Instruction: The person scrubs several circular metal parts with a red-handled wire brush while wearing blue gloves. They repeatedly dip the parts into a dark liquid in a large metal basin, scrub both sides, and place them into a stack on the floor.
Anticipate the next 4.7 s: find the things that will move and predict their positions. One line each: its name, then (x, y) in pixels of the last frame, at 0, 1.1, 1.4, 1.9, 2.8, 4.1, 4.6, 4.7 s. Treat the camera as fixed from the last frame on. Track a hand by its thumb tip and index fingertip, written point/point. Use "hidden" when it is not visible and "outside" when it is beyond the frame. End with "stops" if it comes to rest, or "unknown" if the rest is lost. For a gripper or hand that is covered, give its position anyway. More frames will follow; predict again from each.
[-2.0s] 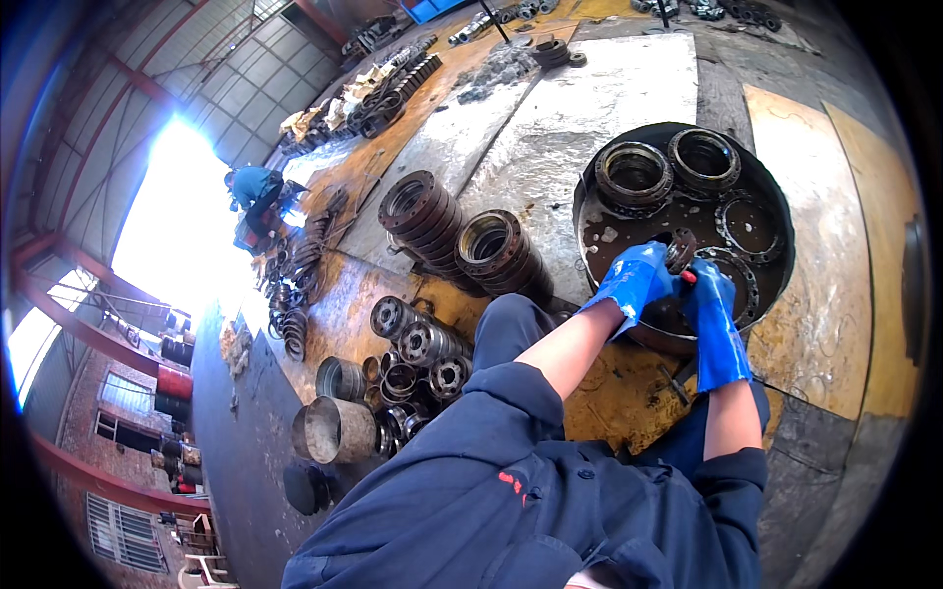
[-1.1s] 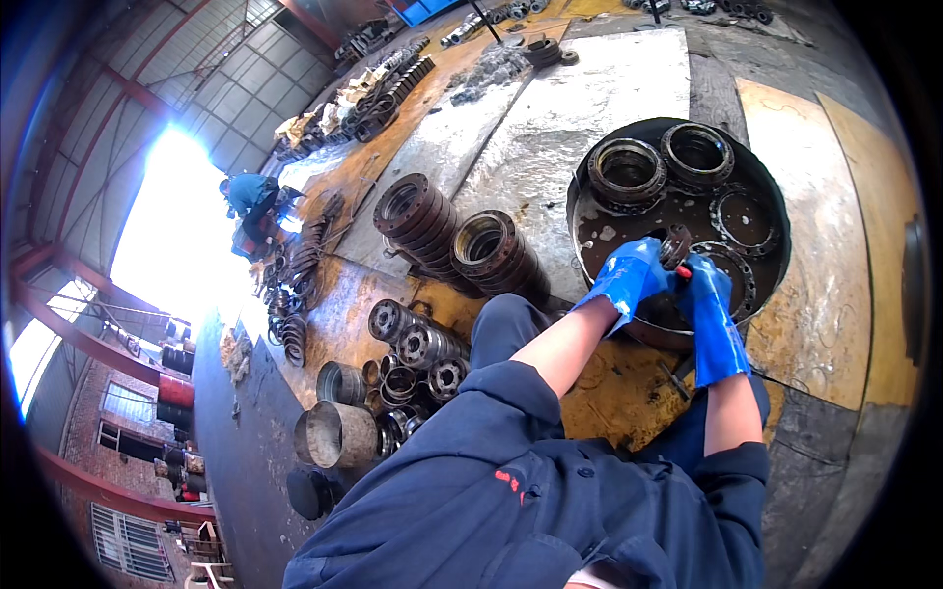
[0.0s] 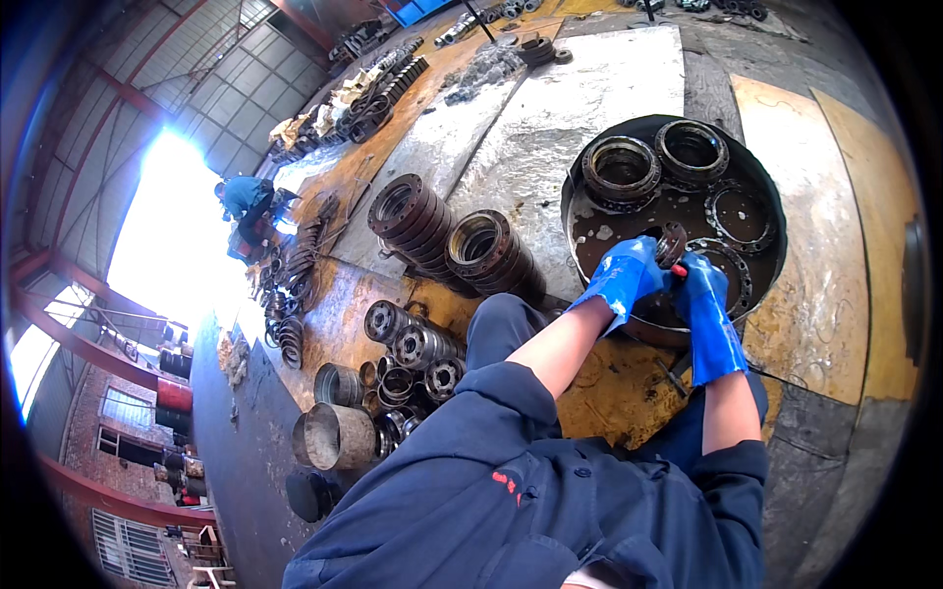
right hand: (680, 253)/(676, 261) (678, 259)/(672, 264) (677, 264)/(673, 269) (674, 267)/(673, 270) (679, 278)/(676, 272) (674, 266)/(677, 268) stops

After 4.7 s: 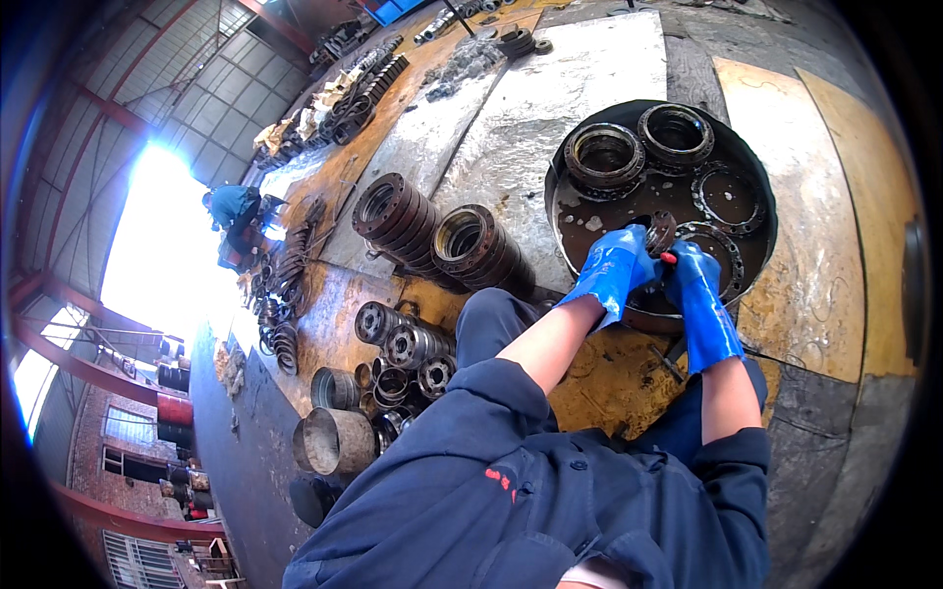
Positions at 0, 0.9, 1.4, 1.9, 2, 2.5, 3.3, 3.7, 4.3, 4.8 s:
right hand: (668, 251)/(670, 254) (664, 253)/(663, 256) (661, 252)/(661, 255) (665, 251)/(663, 256) (663, 254)/(662, 257) (662, 252)/(660, 256) (654, 266)/(663, 259) (652, 265)/(662, 258) (651, 267)/(659, 258) (659, 255)/(660, 256)

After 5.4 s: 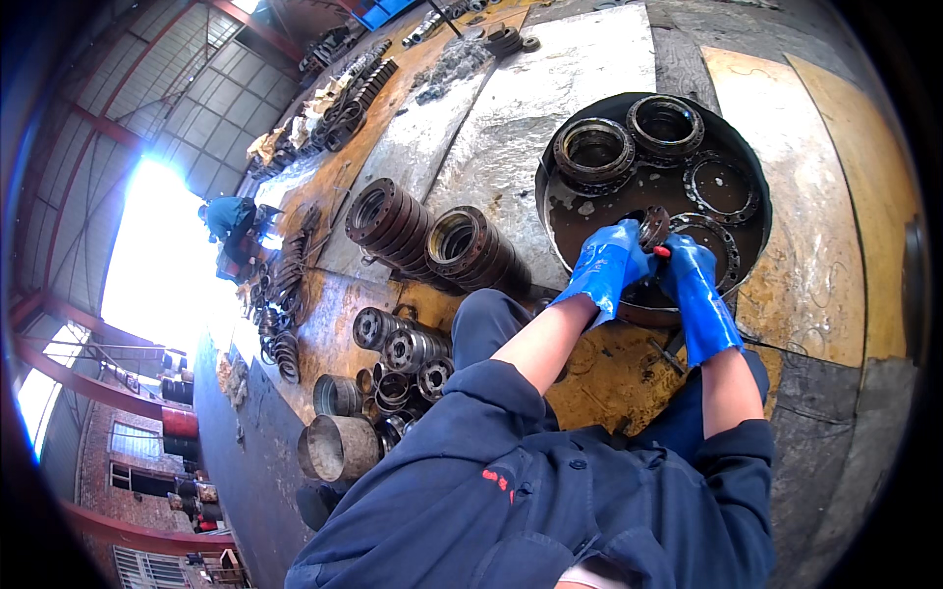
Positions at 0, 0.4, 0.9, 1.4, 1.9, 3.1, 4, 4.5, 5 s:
red-handled wire brush: (662, 252) (672, 245) (672, 245) (670, 246) (669, 246) (664, 229) (648, 248) (640, 248) (636, 248)
dark metal ring with bolt holes: (647, 228) (660, 221) (660, 221) (660, 222) (661, 223) (463, 223) stops
left hand: (658, 265)/(638, 236) (668, 261)/(647, 230) (666, 261)/(645, 232) (663, 259)/(645, 233) (665, 256)/(650, 235) (462, 237)/(459, 225) (469, 267)/(458, 243) (469, 265)/(461, 241) (476, 264)/(471, 234)
right hand: (658, 257)/(663, 248) (673, 241)/(672, 241) (673, 259)/(675, 248) (670, 259)/(674, 246) (661, 259)/(669, 246) (652, 228)/(656, 218) (640, 247)/(643, 236) (635, 247)/(635, 236) (630, 246)/(632, 234)

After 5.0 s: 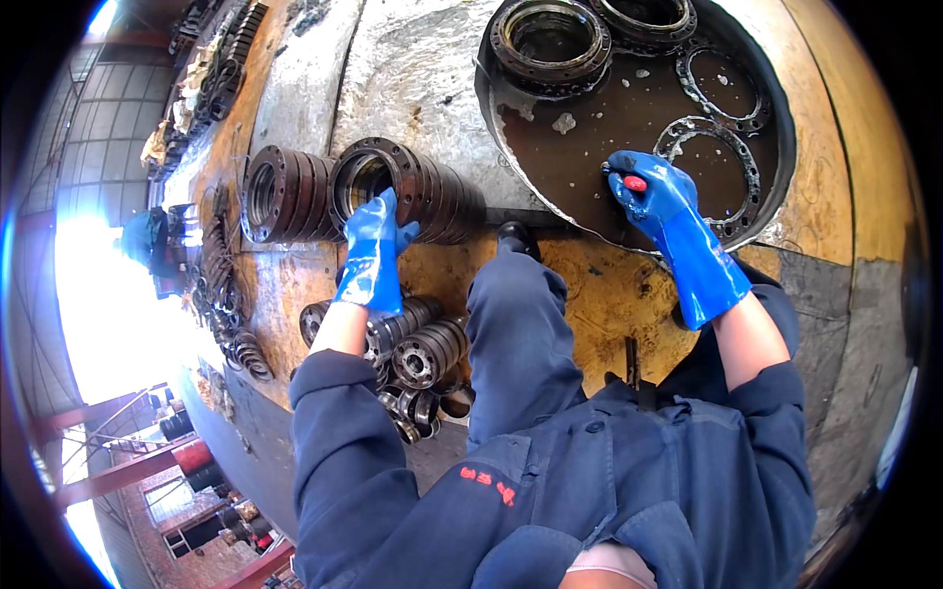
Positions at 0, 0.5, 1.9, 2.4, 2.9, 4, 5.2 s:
red-handled wire brush: (625, 178) (624, 179) (614, 188) (739, 131) (760, 134) (757, 120) (688, 131)
dark metal ring with bolt holes: (704, 174) (704, 174) (704, 174) (704, 174) (704, 174) (693, 168) (594, 143)
left hand: (412, 229)/(394, 194) (415, 219)/(385, 188) (409, 205)/(374, 178) (573, 164)/(552, 139) (675, 180)/(641, 164) (645, 151)/(630, 132) (546, 132)/(524, 109)
right hand: (617, 177)/(615, 160) (617, 178)/(614, 162) (607, 191)/(609, 183) (730, 128)/(724, 133) (757, 150)/(755, 156) (748, 107)/(741, 103) (672, 121)/(659, 128)

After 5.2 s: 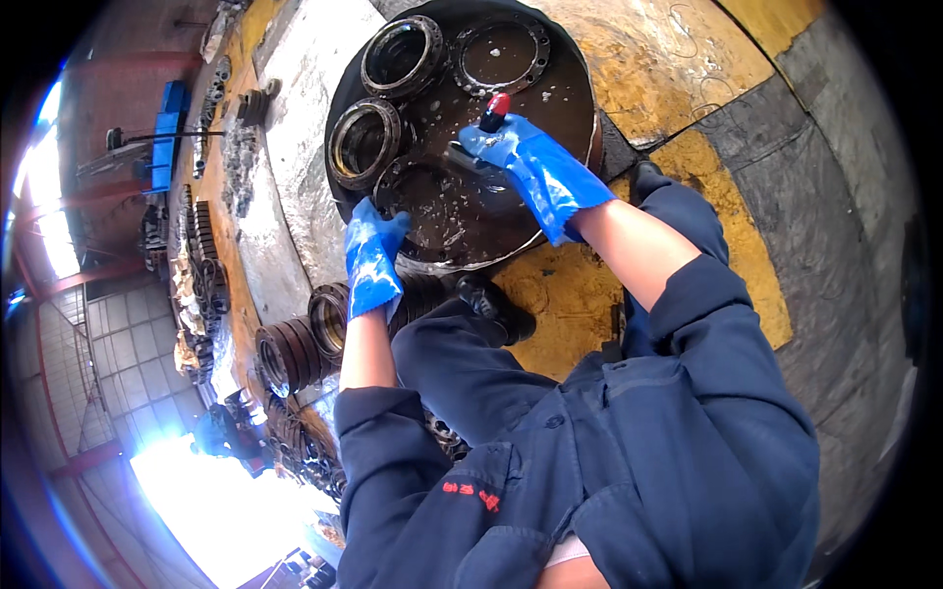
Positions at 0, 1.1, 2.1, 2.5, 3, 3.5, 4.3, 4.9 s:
red-handled wire brush: (483, 130) (482, 138) (444, 185) (470, 190) (436, 171) (452, 199) (452, 182) (440, 205)
dark metal ring with bolt holes: (424, 203) (419, 192) (401, 205) (397, 209) (388, 214) (387, 217) hidden hidden
left hand: (401, 216)/(381, 209) (417, 210)/(393, 193) (394, 201)/(383, 195) (394, 201)/(381, 198) (382, 199)/(383, 197) (380, 207)/(383, 206) unknown
right hand: (460, 138)/(464, 147) (459, 151)/(468, 159) (445, 192)/(419, 186) (460, 206)/(470, 199) (422, 173)/(423, 178) (447, 216)/(451, 213) (441, 190)/(442, 180) (426, 208)/(429, 206)

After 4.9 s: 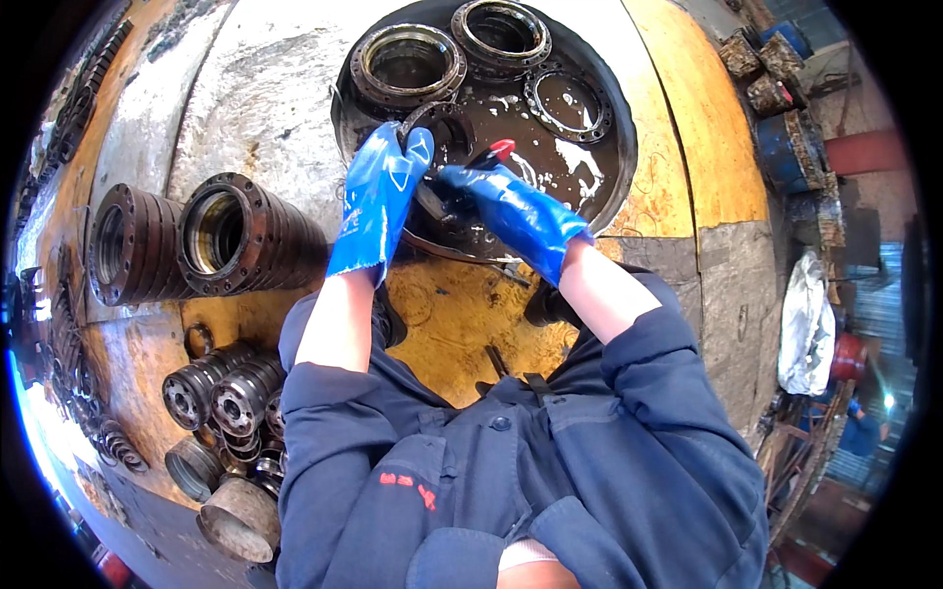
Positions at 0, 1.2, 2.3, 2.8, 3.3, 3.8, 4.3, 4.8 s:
red-handled wire brush: (460, 177) (459, 161) (467, 181) (438, 190) (473, 166) (423, 183) (491, 180) (422, 188)
dark metal ring with bolt holes: hidden (437, 150) (438, 149) (442, 153) (406, 169) (424, 164) (437, 168) (427, 170)
right hand: (451, 170)/(441, 169) (454, 165)/(440, 143) (448, 176)/(441, 183) (432, 194)/(433, 192) (468, 183)/(447, 169) (429, 206)/(428, 198) (487, 202)/(466, 196) (433, 192)/(429, 187)

